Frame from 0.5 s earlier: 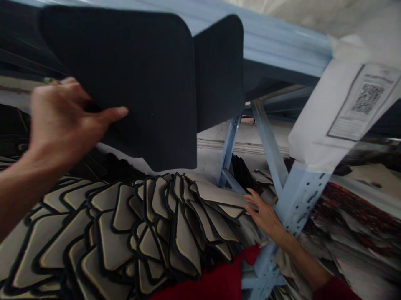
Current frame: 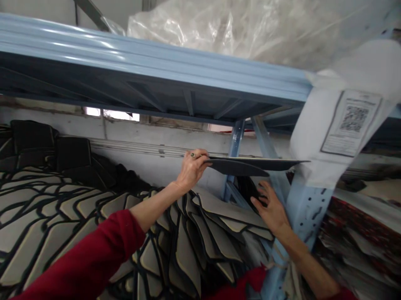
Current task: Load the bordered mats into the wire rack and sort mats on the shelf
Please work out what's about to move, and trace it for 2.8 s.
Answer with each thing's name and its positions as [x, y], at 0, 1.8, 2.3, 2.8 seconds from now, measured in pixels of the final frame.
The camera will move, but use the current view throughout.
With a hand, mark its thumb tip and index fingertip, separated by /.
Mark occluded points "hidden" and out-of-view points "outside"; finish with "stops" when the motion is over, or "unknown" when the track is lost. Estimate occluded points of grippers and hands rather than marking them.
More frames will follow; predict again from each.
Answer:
bunch of black-bordered beige mats with dark backs: [251, 165] [229, 224] hidden hidden
left hand: [211, 163]/[209, 163] [177, 178]/[183, 169] outside unknown

